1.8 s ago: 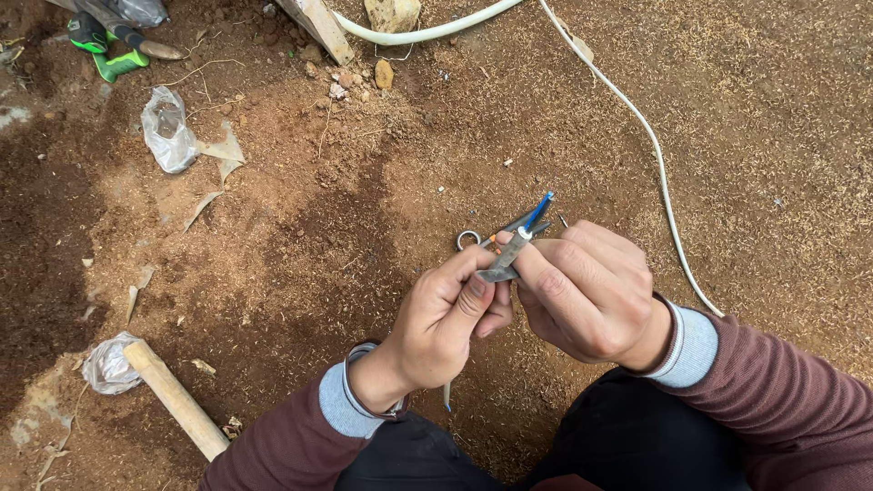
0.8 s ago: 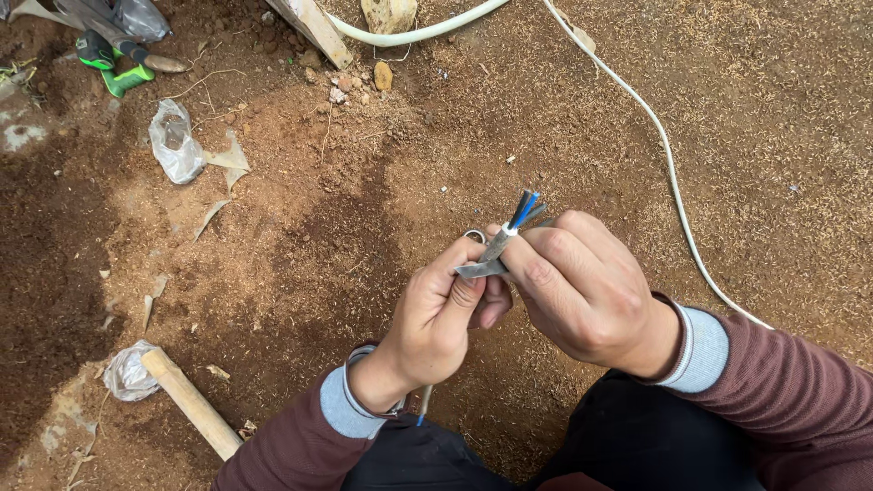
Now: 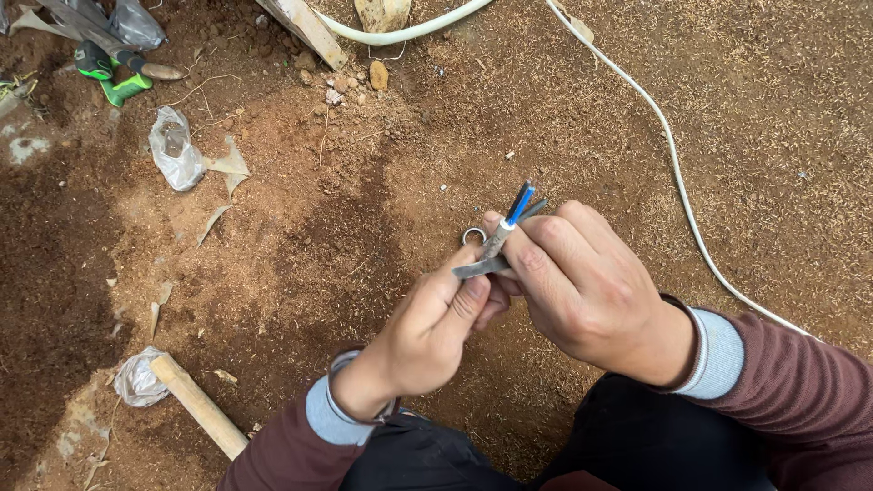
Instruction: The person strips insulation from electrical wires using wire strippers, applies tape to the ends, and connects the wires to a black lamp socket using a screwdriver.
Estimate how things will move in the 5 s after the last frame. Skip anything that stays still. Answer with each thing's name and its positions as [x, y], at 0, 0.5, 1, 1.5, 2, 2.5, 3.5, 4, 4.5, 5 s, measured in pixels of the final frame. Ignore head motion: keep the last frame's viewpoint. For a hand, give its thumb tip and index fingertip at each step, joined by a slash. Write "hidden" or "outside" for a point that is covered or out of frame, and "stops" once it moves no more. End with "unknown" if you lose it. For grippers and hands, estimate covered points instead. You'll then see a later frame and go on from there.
short white cable with blue and black wires: [495, 243] [485, 268] [487, 262] [489, 258] [485, 279] [464, 207] [480, 248] [326, 324] [345, 362] [366, 400]
small blue-handled knife: [488, 266] [486, 286] [492, 275] [497, 273] [496, 298] [527, 247] [526, 271] [524, 318] [531, 336] [556, 424]
left hand: [480, 277]/[511, 282] [479, 292]/[494, 292] [476, 277]/[493, 298] [471, 278]/[491, 308] [467, 296]/[479, 333] [456, 231]/[474, 255] [485, 257]/[481, 238] [473, 299]/[478, 290] [492, 318]/[491, 317] [506, 403]/[498, 396]
right hand: [511, 263]/[493, 221] [512, 284]/[491, 239] [511, 282]/[494, 228] [522, 274]/[509, 238] [518, 289]/[508, 255] [539, 241]/[520, 216] [495, 234]/[513, 212] [519, 285]/[500, 270] [518, 326]/[511, 294] [533, 403]/[550, 385]

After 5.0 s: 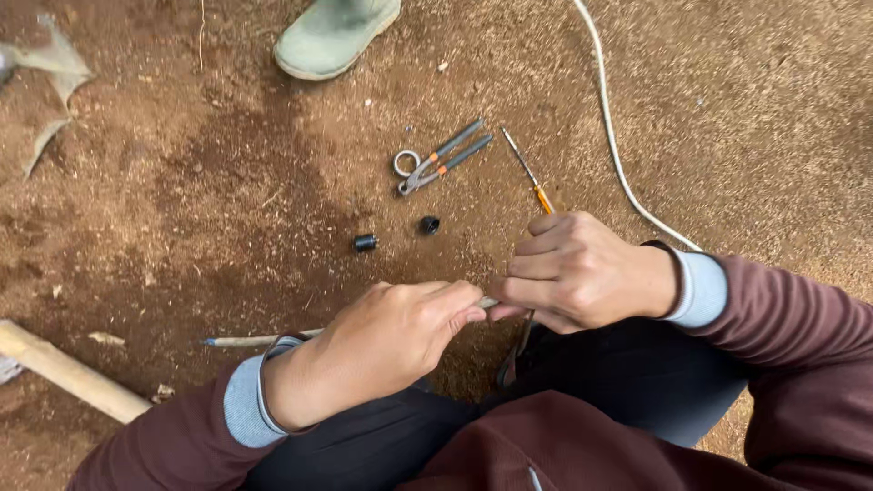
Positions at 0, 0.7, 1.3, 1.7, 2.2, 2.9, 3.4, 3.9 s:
short white cable with blue and black wires: [311, 334] [305, 356] [308, 354] [435, 268] [480, 177] [535, 119] [544, 98] [582, 177]
small blue-handled knife: [527, 331] [546, 337] [565, 329] [541, 206] [504, 220] stops
left hand: [472, 318]/[462, 313] [469, 343]/[462, 329] [472, 344]/[469, 329] [427, 281]/[438, 258] [486, 136]/[495, 131] [523, 61]/[517, 40] [526, 60]/[522, 41] [486, 78]/[487, 76]
right hand: [497, 315]/[514, 295] [514, 332]/[518, 302] [535, 320]/[541, 291] [525, 212]/[522, 198] [522, 126]/[508, 116] [537, 32]/[539, 29] [535, 21]/[531, 13] [511, 82]/[504, 77]

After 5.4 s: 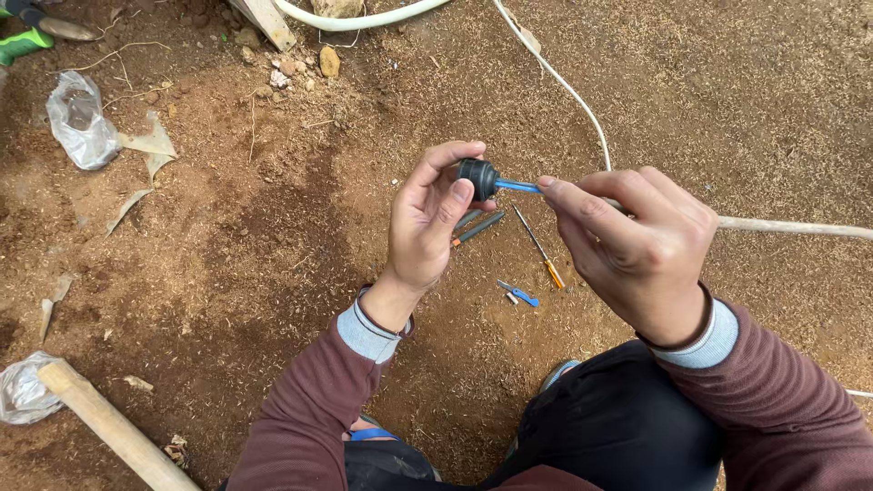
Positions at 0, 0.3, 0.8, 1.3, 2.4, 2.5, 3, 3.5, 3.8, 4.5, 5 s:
short white cable with blue and black wires: [723, 222] [676, 227] [631, 230] [485, 174] [475, 259] [476, 252] [456, 259] [478, 339] [478, 338] [477, 338] [495, 319]
black lamp socket cap: [475, 179] [518, 194] [499, 189] [490, 190] [460, 258] [464, 247] [440, 263] [419, 290] [419, 282] [417, 280] [482, 250]
black lamp socket body: hidden hidden hidden hidden [396, 279] [393, 243] [393, 239] [411, 241] [415, 241] [421, 233] [392, 264]
left hand: [470, 186]/[480, 149] [511, 216]/[478, 142] [483, 185]/[502, 170] [497, 190]/[506, 171] [404, 287]/[394, 263] [403, 263]/[384, 232] [394, 268]/[374, 212] [392, 273]/[411, 212] [394, 272]/[413, 210] [398, 259]/[422, 211] [410, 275]/[392, 224]
right hand: [556, 194]/[549, 186] [537, 206]/[548, 157] [519, 205]/[518, 141] [502, 196]/[500, 155] [486, 265]/[482, 260] [487, 259]/[483, 254] [470, 268]/[464, 264] [443, 267]/[445, 272] [443, 261]/[444, 265] [444, 258]/[444, 262] [461, 267]/[469, 241]

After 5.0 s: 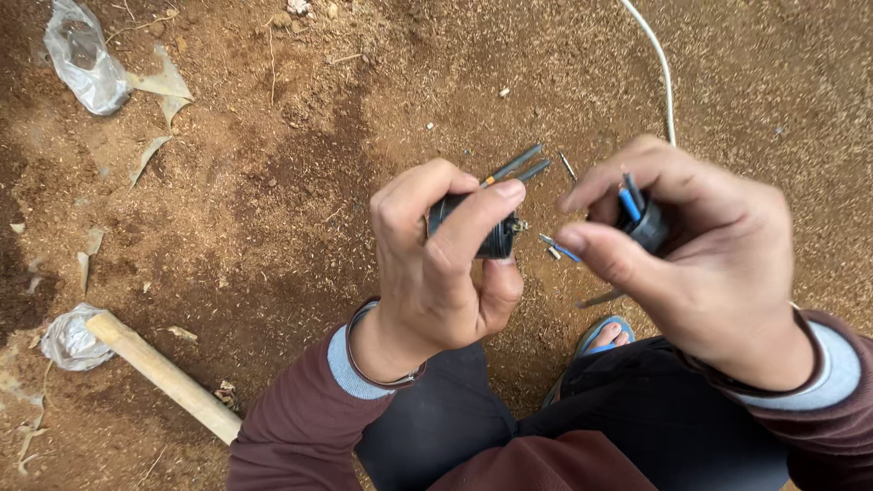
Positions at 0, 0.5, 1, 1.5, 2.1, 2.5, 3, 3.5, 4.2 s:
short white cable with blue and black wires: [608, 295] [627, 215] [608, 276] [623, 298] [635, 310] [637, 311] [639, 322] [560, 214] [568, 288]
black lamp socket cap: [644, 225] [637, 229] [609, 216] [563, 219] [573, 214] [576, 211] [577, 210] [587, 218] [598, 238]
black lamp socket body: [472, 226] [505, 229] [495, 192] [511, 178] [520, 183] [522, 184] [523, 186] [530, 201] [530, 230]
left hand: [512, 245]/[504, 186] [529, 235]/[552, 211] [525, 220]/[511, 151] [521, 206]/[525, 146] [529, 208]/[533, 153] [532, 210]/[530, 152] [533, 210]/[529, 154] [543, 228]/[542, 167] [557, 269]/[566, 202]
right hand: [566, 234]/[578, 203] [563, 233]/[569, 215] [610, 215]/[577, 196] [565, 208]/[564, 188] [558, 215]/[557, 194] [559, 211]/[560, 192] [554, 211]/[558, 194] [562, 233]/[576, 194] [617, 234]/[602, 224]

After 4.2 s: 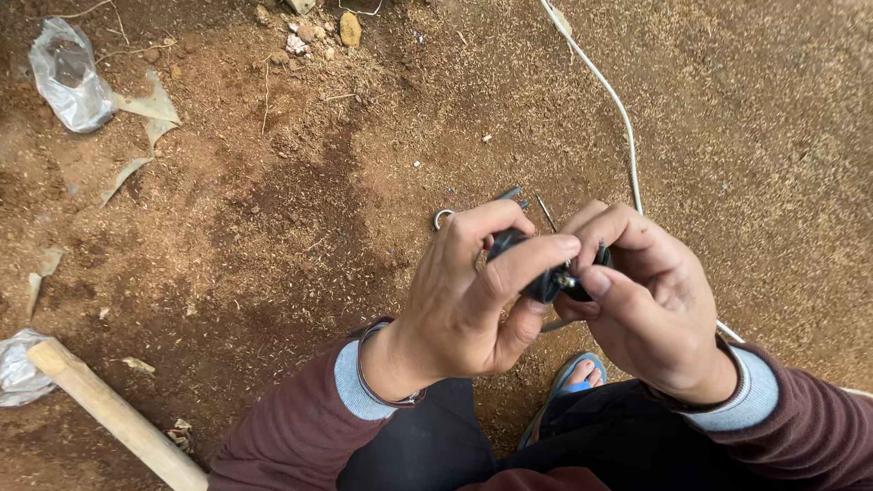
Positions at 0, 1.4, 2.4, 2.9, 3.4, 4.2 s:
short white cable with blue and black wires: [557, 323] [561, 306] [579, 299] [584, 301] [588, 308] [608, 346]
black lamp socket cap: [584, 277] [592, 252] [650, 265] [647, 263] [637, 254] [579, 257]
black lamp socket body: [527, 267] [523, 245] [530, 258] [533, 254] [529, 248] [531, 231]
left hand: [550, 304]/[560, 244] [538, 273]/[533, 213] [529, 264]/[572, 247] [535, 262]/[572, 242] [532, 257]/[562, 226] [550, 261]/[544, 192]
right hand: [600, 274]/[587, 264] [556, 265]/[561, 240] [583, 263]/[582, 249] [580, 260]/[578, 244] [596, 264]/[586, 241] [590, 246]/[580, 236]

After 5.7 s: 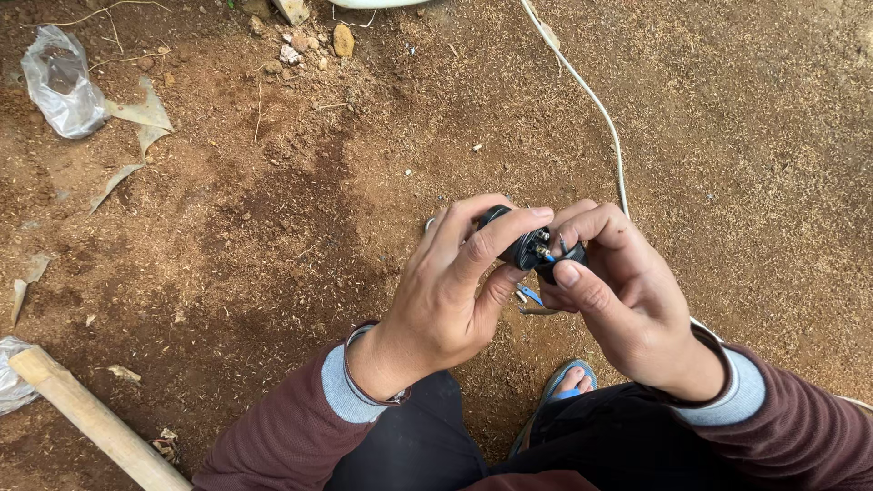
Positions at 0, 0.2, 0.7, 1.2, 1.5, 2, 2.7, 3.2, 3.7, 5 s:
short white cable with blue and black wires: [543, 311] [542, 322] [519, 341] hidden hidden hidden [422, 281] [324, 300] [309, 315] [307, 331]
black lamp socket cap: [562, 261] [547, 255] [513, 257] [499, 259] [503, 257] [428, 248] [446, 264] [429, 260] [416, 267] [432, 283]
black lamp socket body: [516, 237] [509, 232] [478, 235] [481, 245] [484, 246] [406, 236] [421, 252] [404, 248] [391, 253] [405, 269]
orange-handled screwdriver: [552, 252] [552, 252] [552, 252] [552, 252] [552, 252] [552, 252] [553, 243] [562, 285] [563, 292] [598, 313]
left hand: [522, 263]/[537, 210] [540, 293]/[521, 202] [523, 287]/[483, 203] [512, 275]/[482, 209] [510, 273]/[484, 212] [450, 261]/[404, 212] [459, 271]/[432, 229] [448, 265]/[409, 219] [439, 271]/[393, 222] [451, 282]/[412, 243]
right hand: [567, 268]/[560, 248] [549, 263]/[548, 243] [513, 266]/[511, 240] [504, 269]/[515, 221] [509, 267]/[520, 217] [579, 262]/[578, 264] [547, 247]/[555, 238] [640, 298]/[645, 275] [653, 306]/[654, 285] [667, 317]/[677, 286]

